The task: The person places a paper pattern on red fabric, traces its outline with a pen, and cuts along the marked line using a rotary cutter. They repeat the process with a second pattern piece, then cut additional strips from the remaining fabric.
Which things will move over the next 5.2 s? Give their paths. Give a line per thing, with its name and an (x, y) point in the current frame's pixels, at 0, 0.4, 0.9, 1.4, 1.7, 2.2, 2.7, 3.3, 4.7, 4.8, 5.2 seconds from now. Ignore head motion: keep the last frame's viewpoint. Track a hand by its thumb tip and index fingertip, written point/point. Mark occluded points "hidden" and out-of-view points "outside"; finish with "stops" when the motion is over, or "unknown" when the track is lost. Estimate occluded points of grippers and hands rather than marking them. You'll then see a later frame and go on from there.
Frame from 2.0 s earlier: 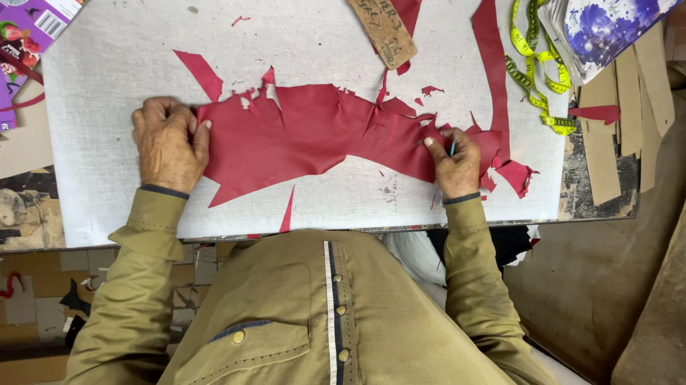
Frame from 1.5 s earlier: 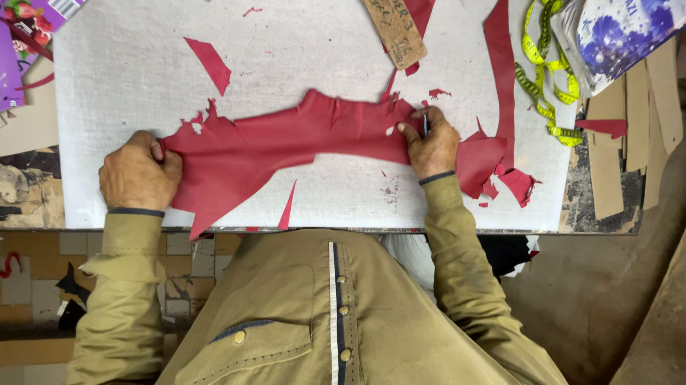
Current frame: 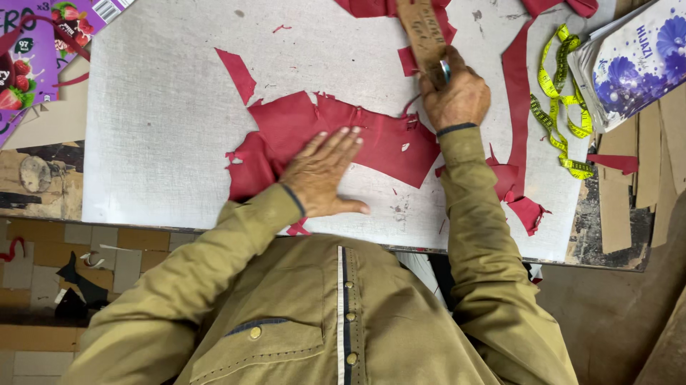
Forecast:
cardboard pattern template: (422, 37) (332, 145) (349, 142) (347, 145) (342, 143) (347, 151) (344, 149) (349, 145) (356, 143) (361, 141) (359, 160)
blue-handled cutting blade: (445, 71) (379, 183) (396, 178) (508, 141) (336, 126) (300, 113) hidden hidden hidden hidden (372, 159)
large red leather piece: (316, 134) (286, 146) stops
left hand: (368, 210)/(355, 136) (299, 166)/(285, 108) (303, 150)/(301, 135) (323, 163)/(334, 147) (341, 172)/(347, 154) (341, 169)/(342, 153) (339, 169)/(345, 153) (338, 163)/(349, 148) (329, 130)/(346, 135) (326, 130)/(347, 129) (322, 158)/(335, 148)
right hand: (421, 78)/(449, 48) (369, 182)/(369, 153) (383, 169)/(392, 153) (464, 127)/(481, 118) (365, 128)/(342, 116) (322, 127)/(293, 133) (336, 75)/(313, 73) (475, 159)/(465, 149) (400, 184)/(386, 167) (447, 187)/(434, 174) (365, 175)/(368, 140)

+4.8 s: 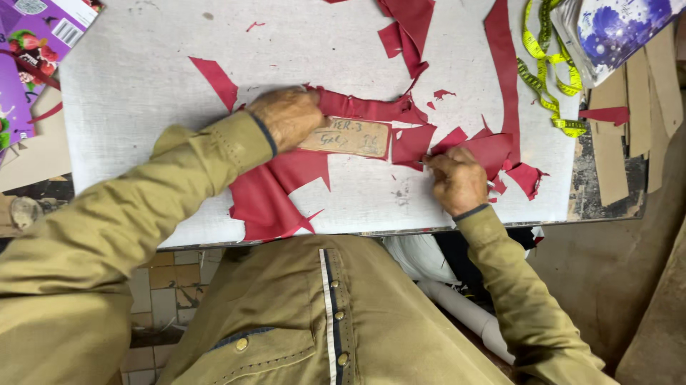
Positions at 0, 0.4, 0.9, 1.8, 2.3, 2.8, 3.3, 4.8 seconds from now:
cardboard pattern template: (338, 137) (339, 156) (401, 33) (398, 4) (398, 4) (398, 4) (398, 4) outside
blue-handled cutting blade: hidden (351, 153) (470, 37) (400, 61) (420, 148) (396, 128) (374, 158) (465, 3)
large red leather piece: (277, 187) (277, 187) (280, 199) (270, 195) (292, 185) (302, 156) (293, 153) (301, 144)
ragged red leather strip: (370, 108) (370, 108) (370, 108) (370, 108) (361, 141) (392, 130) (424, 119) (424, 119)
left hand: (301, 131)/(322, 127) (302, 160)/(313, 149) (320, 161)/(312, 113) (266, 181)/(219, 167) (277, 149)/(275, 150) (271, 143)/(267, 104) (247, 141)/(226, 138) (267, 184)/(226, 133)
right hand: (430, 168)/(415, 158) (347, 170)/(345, 135) (424, 62)/(417, 50) (375, 94)/(401, 47) (393, 171)/(403, 139) (376, 154)/(393, 124) (369, 159)/(385, 145) (435, 10)/outside

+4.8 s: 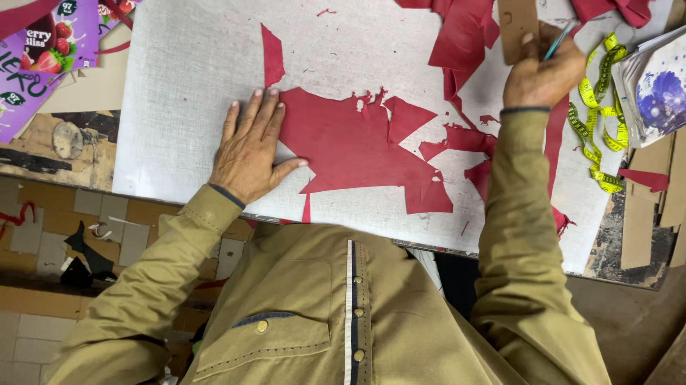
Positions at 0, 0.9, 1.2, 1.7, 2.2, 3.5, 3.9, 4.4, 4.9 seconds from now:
cardboard pattern template: (519, 27) (352, 147) (371, 163) (375, 165) (375, 168) (377, 175) (362, 175) (373, 174) (382, 175)
blue-handled cutting blade: (557, 42) (393, 196) (421, 201) (428, 193) (441, 204) (428, 208) (343, 162) (454, 163) (428, 188)
left hand: (304, 162)/(282, 101) (302, 146)/(304, 134) (327, 182)/(322, 161) (330, 188)/(326, 174) (330, 191)/(327, 175) (329, 191)/(328, 180) (324, 206)/(339, 186) (331, 199)/(346, 184) (373, 171)/(396, 169)
right hand: (523, 41)/(530, 31) (387, 184)/(395, 172) (412, 188)/(416, 175) (426, 188)/(429, 168) (436, 197)/(453, 181) (421, 197)/(432, 183) (364, 173)/(346, 160) (459, 176)/(444, 158) (427, 197)/(429, 181)

